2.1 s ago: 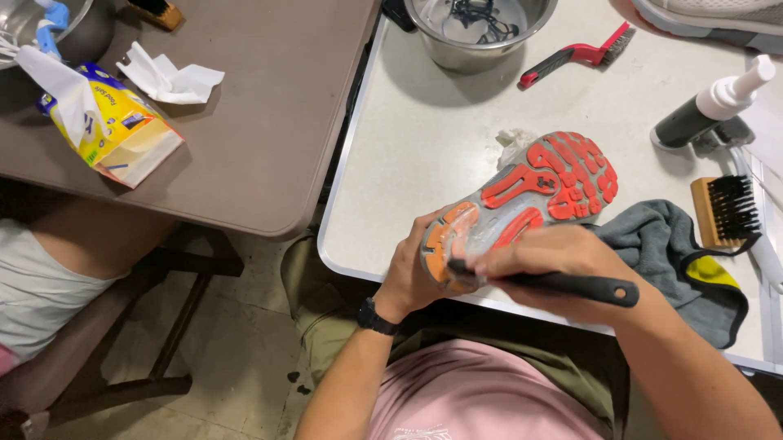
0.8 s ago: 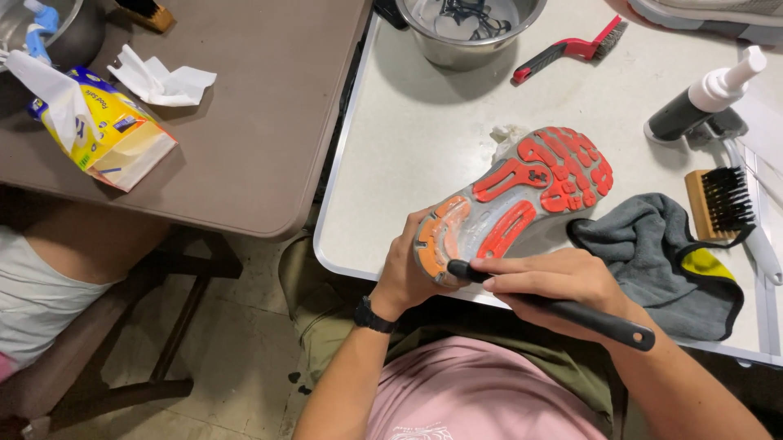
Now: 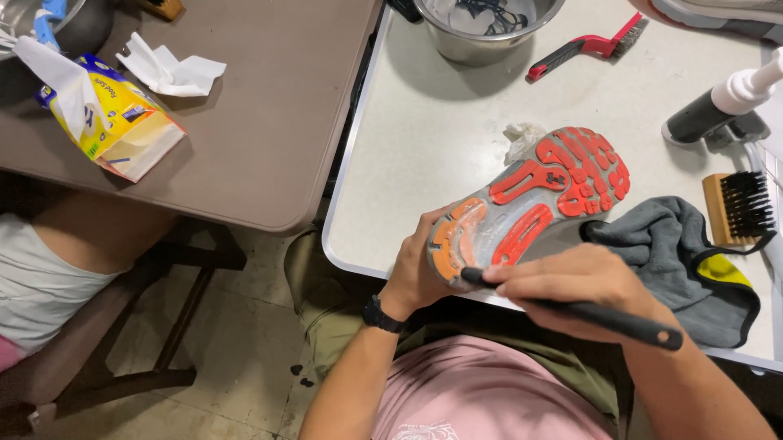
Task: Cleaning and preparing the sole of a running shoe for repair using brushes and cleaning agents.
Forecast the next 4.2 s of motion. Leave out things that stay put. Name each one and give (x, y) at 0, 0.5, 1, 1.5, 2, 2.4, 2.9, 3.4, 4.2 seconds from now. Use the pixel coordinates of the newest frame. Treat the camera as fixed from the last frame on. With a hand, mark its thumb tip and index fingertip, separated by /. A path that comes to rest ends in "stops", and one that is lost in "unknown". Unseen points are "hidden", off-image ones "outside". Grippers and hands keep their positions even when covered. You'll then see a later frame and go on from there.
black long-handled brush: (571, 307) (578, 281) (547, 258) (542, 291) (527, 329) (531, 273) (521, 338) (514, 297) (524, 288)
right hand: (520, 304)/(501, 293) (513, 268)/(501, 262) (499, 235)/(484, 227) (526, 301)/(484, 281) (517, 307)/(480, 303) (505, 255)/(492, 247) (504, 322)/(480, 311) (513, 283)/(480, 265) (509, 284)/(478, 273)

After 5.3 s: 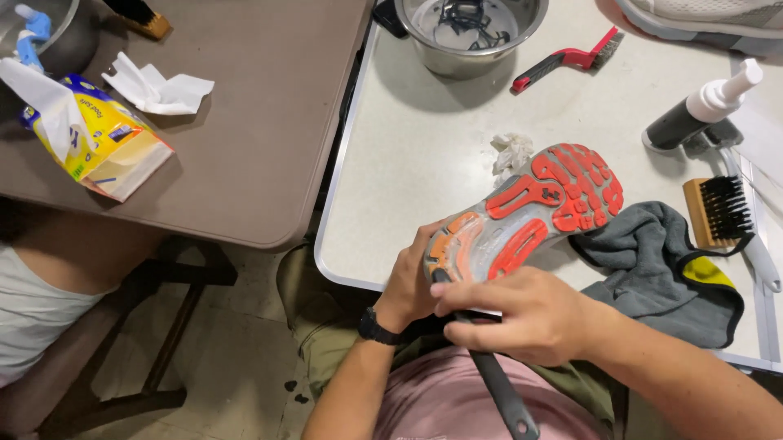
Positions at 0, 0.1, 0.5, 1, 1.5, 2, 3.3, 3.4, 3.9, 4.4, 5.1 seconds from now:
black long-handled brush: (482, 356) (488, 302) (480, 349) (477, 327) (470, 324) (552, 231) (469, 310) (521, 267) (558, 255) (569, 184) (489, 155)
left hand: (467, 271)/(450, 222) (477, 277)/(454, 220) (479, 282)/(454, 223) (474, 284)/(450, 228) (476, 280)/(450, 228) (482, 298)/(448, 221) (468, 278)/(447, 224) (477, 294)/(452, 221) (474, 279)/(452, 223) (478, 295)/(450, 222) (476, 294)/(449, 226)
right hand: (477, 333)/(455, 330) (488, 287)/(453, 283) (476, 321)/(454, 333) (475, 304)/(446, 314) (464, 304)/(440, 315) (511, 235)/(502, 218) (460, 300)/(432, 286) (476, 269)/(462, 253) (503, 257)/(504, 234) (532, 199)/(535, 190) (462, 153)/(464, 160)

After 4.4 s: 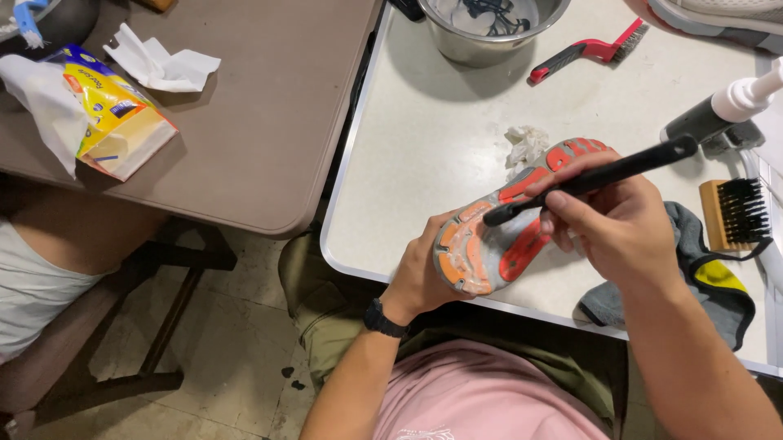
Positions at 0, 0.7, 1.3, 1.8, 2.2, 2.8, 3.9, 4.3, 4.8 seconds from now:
running shoe with red, orange and grey sole: (529, 214) (530, 223) (542, 204) (533, 217) (535, 217) (537, 217) (539, 203) stops
black long-handled brush: (591, 180) (508, 147) (464, 197) (522, 160) (551, 133) (549, 148) (557, 278) (572, 228) (578, 211)
left hand: (487, 290)/(462, 215) (483, 288)/(460, 219) (485, 281)/(456, 225) (491, 280)/(466, 212) (497, 285)/(465, 214) (499, 280)/(467, 211) (474, 285)/(467, 217) (478, 287)/(462, 216) (481, 286)/(456, 214)
right hand: (551, 194)/(554, 185) (480, 143)/(483, 151) (430, 203)/(435, 205) (490, 159)/(496, 164) (527, 122)/(531, 128) (529, 136)/(531, 139) (516, 278)/(506, 266) (531, 229)/(531, 218) (530, 207)/(534, 196)

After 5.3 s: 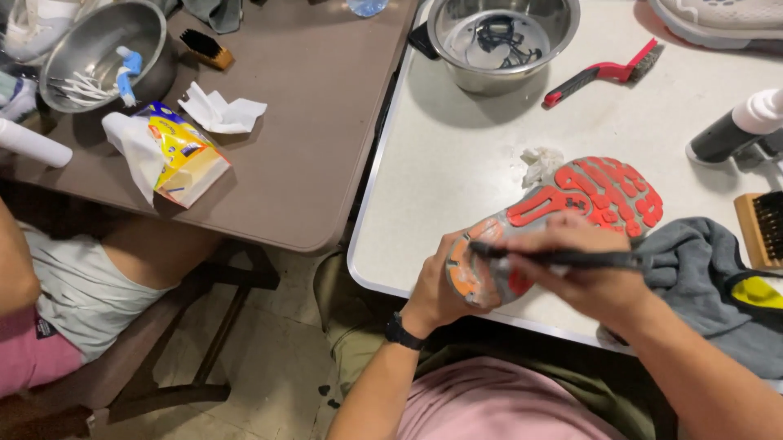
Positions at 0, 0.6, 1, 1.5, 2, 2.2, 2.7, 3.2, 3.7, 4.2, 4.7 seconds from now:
black long-handled brush: (558, 257) (543, 232) (516, 279) (539, 269) (555, 239) (556, 233) (543, 280) (523, 272) (518, 270) (548, 285) (545, 250)
left hand: (494, 294)/(481, 228) (497, 303)/(472, 232) (502, 302)/(475, 233) (512, 295)/(493, 221) (506, 298)/(476, 236) (506, 290)/(473, 230) (518, 294)/(490, 223) (498, 304)/(472, 238) (494, 303)/(469, 238) (500, 306)/(475, 236) (493, 301)/(478, 233)
right hand: (513, 263)/(508, 243) (503, 233)/(502, 221) (480, 291)/(469, 278) (496, 270)/(487, 256) (514, 245)/(513, 229) (510, 243)/(506, 226) (493, 292)/(487, 279) (472, 291)/(470, 276) (463, 292)/(457, 273) (507, 301)/(502, 286) (506, 257)/(505, 246)

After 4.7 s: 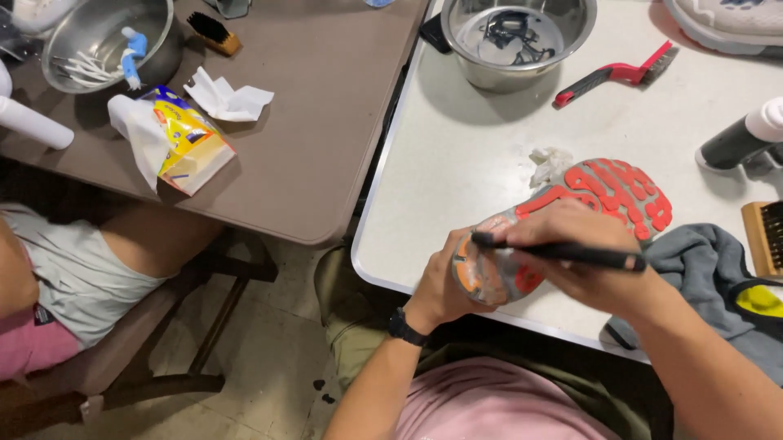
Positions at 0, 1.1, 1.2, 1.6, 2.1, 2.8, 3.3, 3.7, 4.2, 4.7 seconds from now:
black long-handled brush: (558, 251) (529, 248) (534, 257) (532, 246) (526, 238) (518, 241) (518, 258) (513, 240) (537, 229) (555, 257)
right hand: (517, 255)/(517, 245) (486, 266)/(484, 258) (493, 286)/(493, 278) (503, 268)/(498, 258) (482, 258)/(484, 253) (479, 265)/(481, 256) (482, 294)/(491, 282) (476, 263)/(484, 259) (494, 248)/(490, 242) (522, 279)/(518, 270)

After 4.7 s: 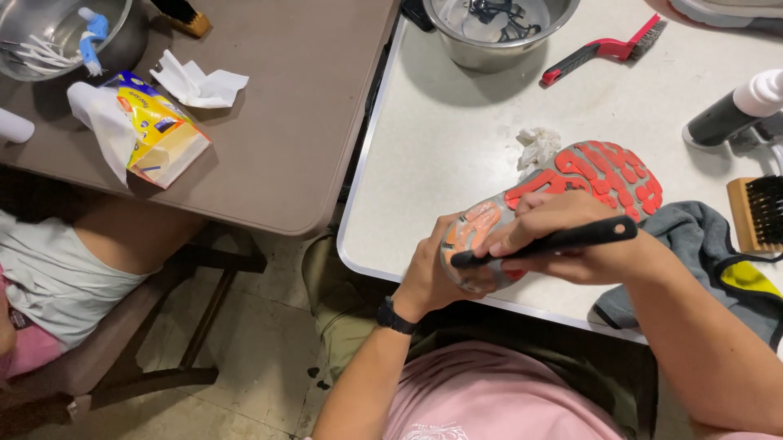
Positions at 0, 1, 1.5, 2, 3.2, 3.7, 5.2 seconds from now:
black long-handled brush: (544, 243) (555, 220) (571, 233) (578, 285) (563, 301) (537, 304) (515, 224)
left hand: (492, 289)/(470, 222) (486, 289)/(466, 218) (489, 287)/(465, 216) (483, 284)/(462, 218) (485, 270)/(470, 220) (492, 285)/(467, 219) (496, 280)/(467, 229)
right hand: (510, 267)/(507, 257) (508, 230)/(504, 217) (522, 236)/(523, 226) (525, 291)/(517, 281) (512, 308)/(512, 301) (486, 288)/(483, 285) (470, 236)/(485, 227)

